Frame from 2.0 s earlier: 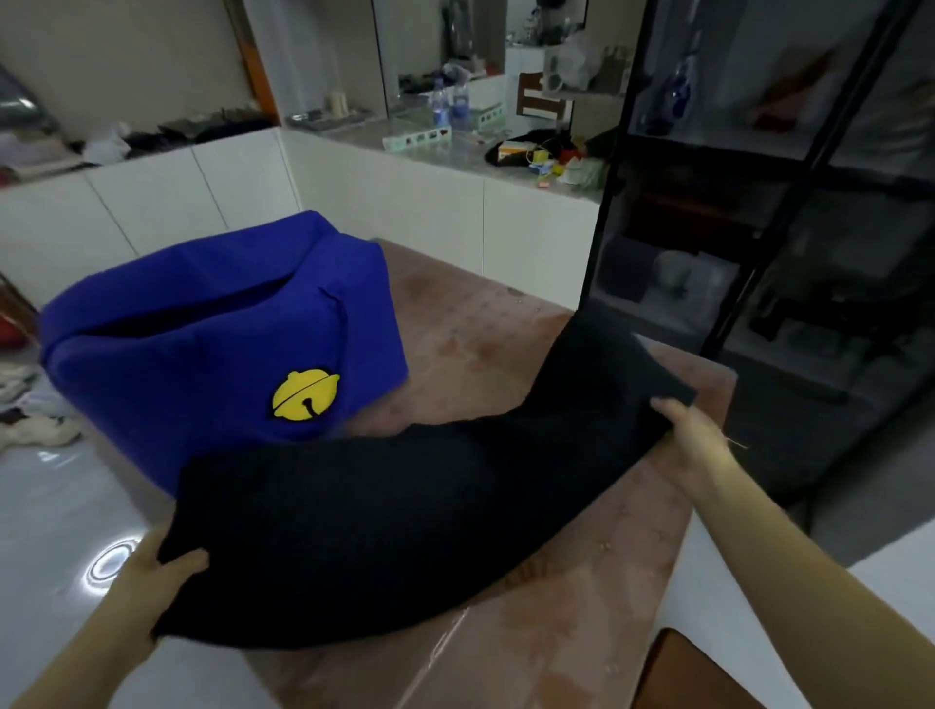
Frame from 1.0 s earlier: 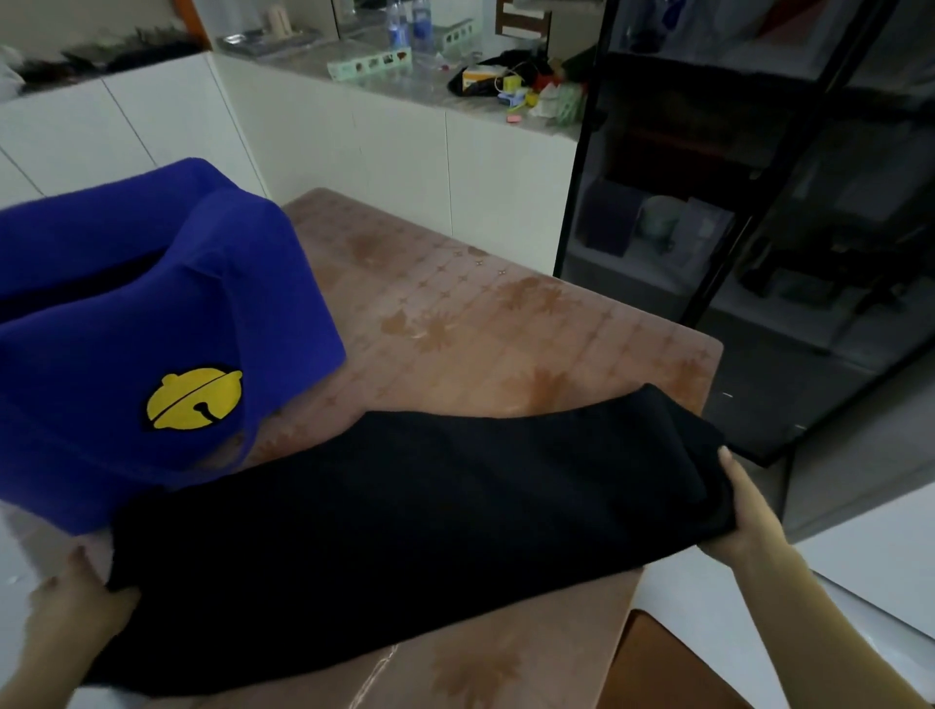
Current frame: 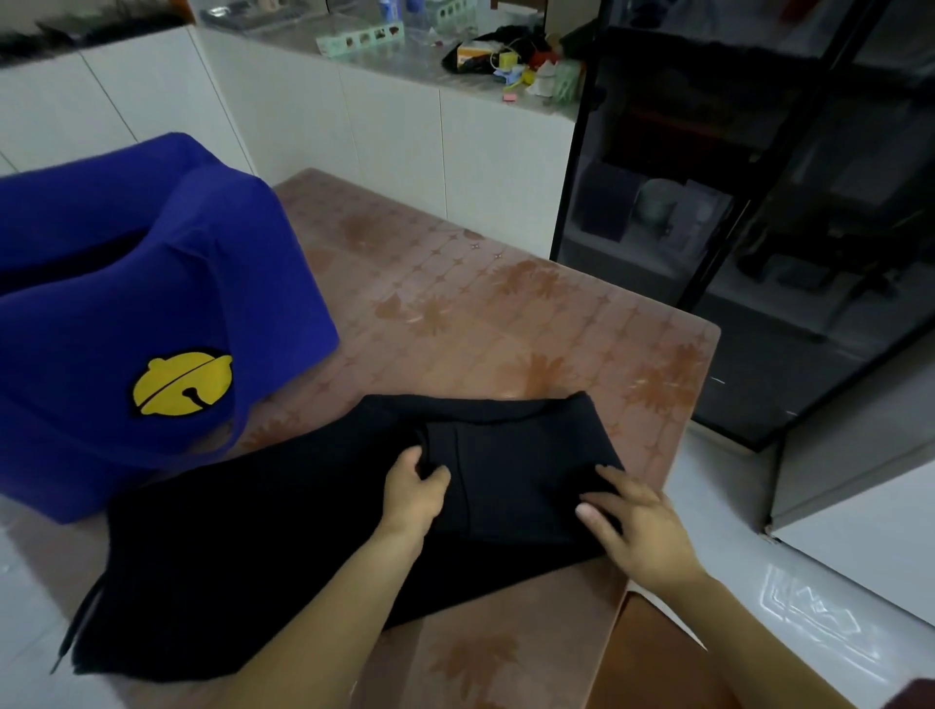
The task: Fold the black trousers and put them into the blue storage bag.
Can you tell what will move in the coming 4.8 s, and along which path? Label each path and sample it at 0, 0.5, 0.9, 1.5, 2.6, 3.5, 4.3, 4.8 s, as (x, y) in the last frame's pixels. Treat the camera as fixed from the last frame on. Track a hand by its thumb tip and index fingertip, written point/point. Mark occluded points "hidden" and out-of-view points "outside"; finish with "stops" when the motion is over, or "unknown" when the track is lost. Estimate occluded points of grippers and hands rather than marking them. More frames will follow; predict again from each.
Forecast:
black trousers: (365, 519) (364, 521) (457, 504) (416, 499) (375, 538) (442, 518) (433, 559) (225, 488)
left hand: (444, 468)/(426, 450) (423, 496)/(410, 456) (516, 503)/(489, 465) (382, 485)/(380, 459) (286, 528)/(262, 543) (520, 540)/(459, 485) (403, 534)/(351, 473) (120, 390)/(117, 343)
right hand: (580, 508)/(578, 492) (574, 470)/(599, 473) (673, 434)/(686, 431) (357, 576)/(363, 532) (454, 531)/(474, 517) (531, 501)/(505, 524) (429, 539)/(444, 512) (208, 501)/(284, 423)

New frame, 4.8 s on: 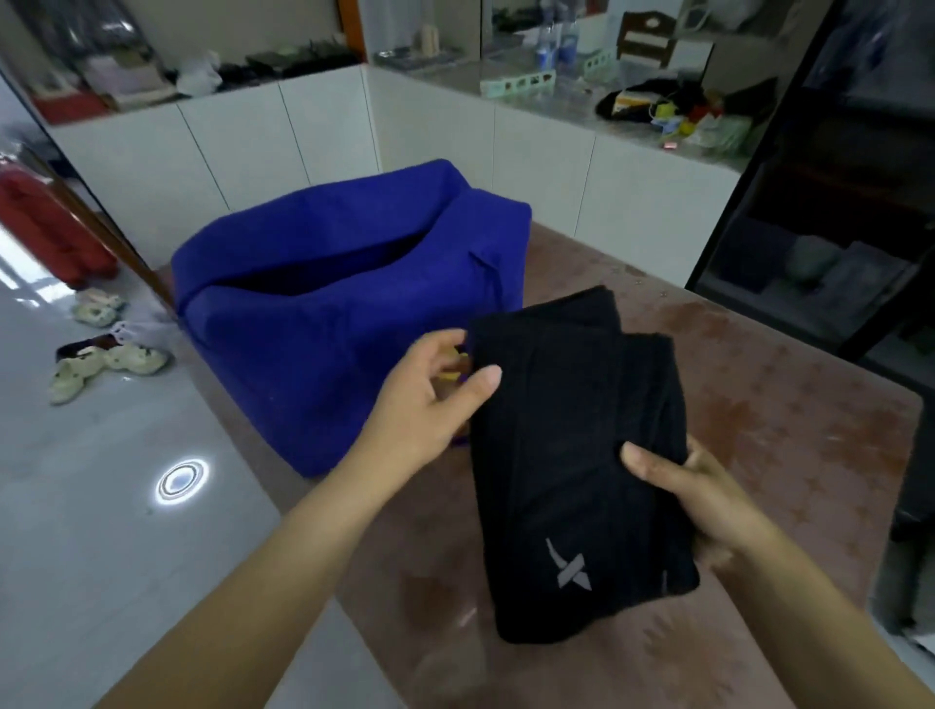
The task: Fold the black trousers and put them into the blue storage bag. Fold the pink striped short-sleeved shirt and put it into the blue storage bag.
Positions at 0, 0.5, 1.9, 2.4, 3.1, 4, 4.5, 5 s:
black trousers: (581, 468) (443, 296) (348, 168) (406, 295) (389, 250) hidden hidden hidden
left hand: (503, 371)/(476, 332) (278, 281)/(364, 285) (308, 160)/(295, 122) (395, 305)/(385, 289) (386, 255)/(396, 255) outside outside unknown
right hand: (637, 475)/(599, 421) (492, 294)/(492, 277) (410, 148)/(396, 126) (436, 263)/(431, 265) (376, 234)/(370, 223) outside unknown

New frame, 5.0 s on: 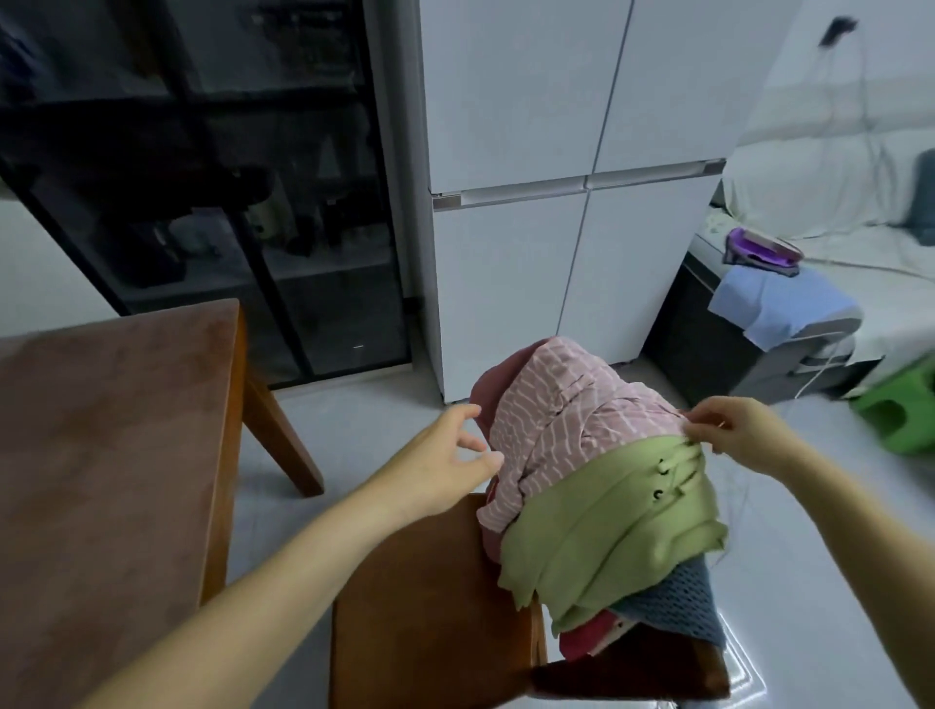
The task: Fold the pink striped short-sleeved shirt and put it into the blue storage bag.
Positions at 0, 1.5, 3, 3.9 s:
pink striped short-sleeved shirt: (573, 417) (335, 408) (118, 451) (22, 561)
left hand: (504, 450)/(479, 399) (168, 319)/(150, 340) outside outside
right hand: (681, 430)/(682, 428) (442, 281)/(462, 296) (154, 250)/(124, 248) (68, 401)/(92, 416)

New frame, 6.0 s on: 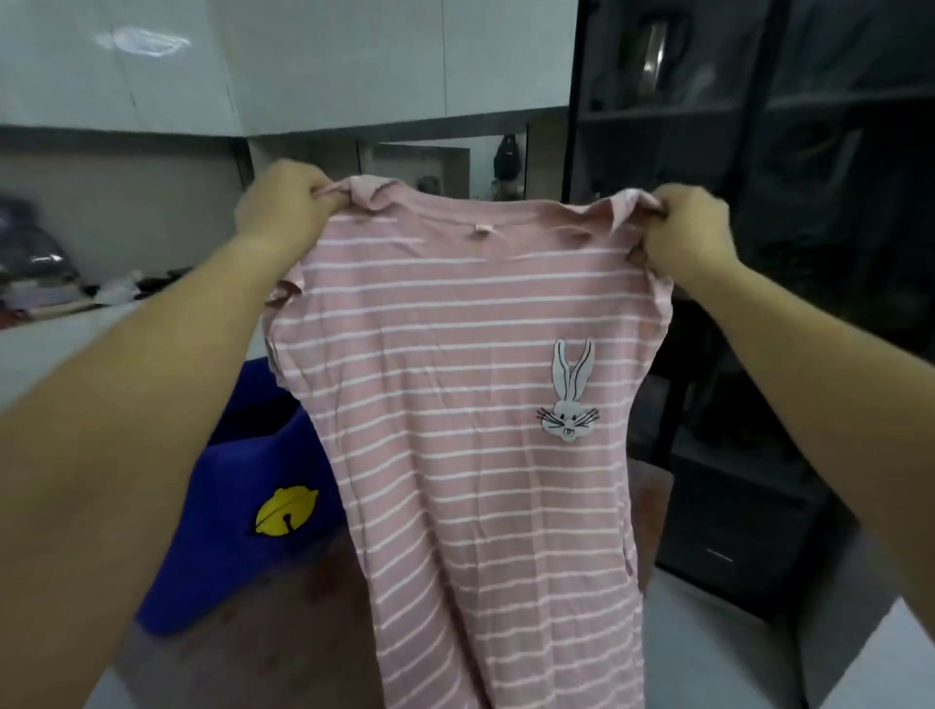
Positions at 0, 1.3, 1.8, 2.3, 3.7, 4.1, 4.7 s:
pink striped short-sleeved shirt: (489, 453) hidden (504, 604) (504, 613) outside hidden hidden

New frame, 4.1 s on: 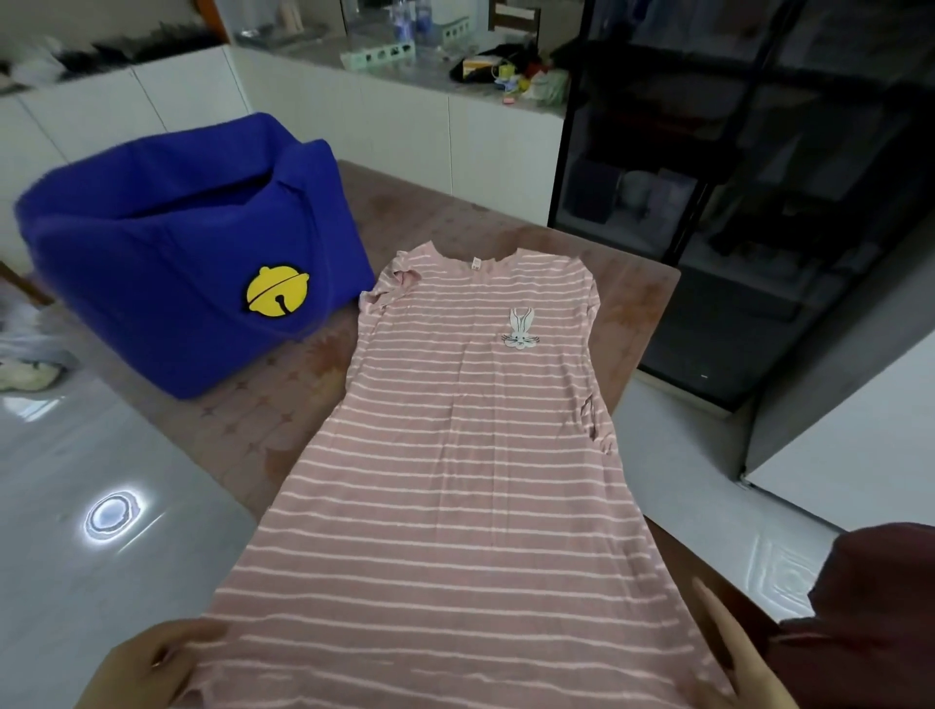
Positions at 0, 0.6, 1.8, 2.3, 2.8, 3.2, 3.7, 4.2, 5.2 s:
pink striped short-sleeved shirt: hidden hidden (465, 371) (462, 388) (475, 410) (470, 412) (468, 429) (476, 391) (484, 385)

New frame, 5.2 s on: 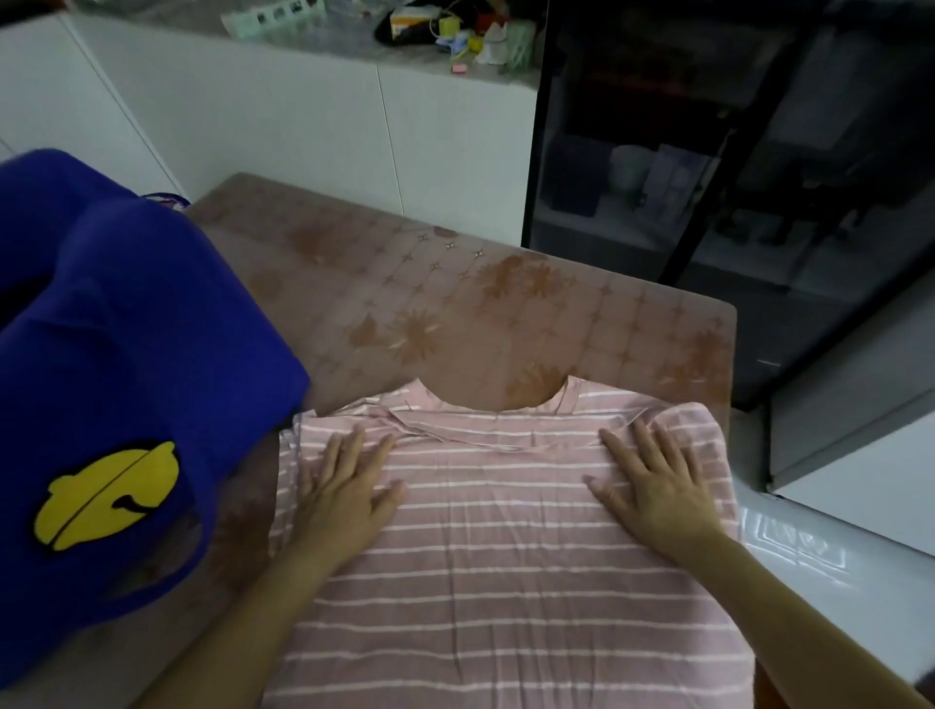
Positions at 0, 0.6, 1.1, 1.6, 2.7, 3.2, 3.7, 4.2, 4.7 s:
pink striped short-sleeved shirt: (504, 556) (511, 599) (521, 629) outside (501, 572) (493, 559) (487, 566) (487, 562) (360, 704)
left hand: (401, 478)/(391, 431) (347, 631)/(304, 564) outside/(298, 666) outside (345, 527)/(296, 461) (323, 541)/(317, 498) (364, 558)/(352, 500) (307, 571)/(263, 525) outside

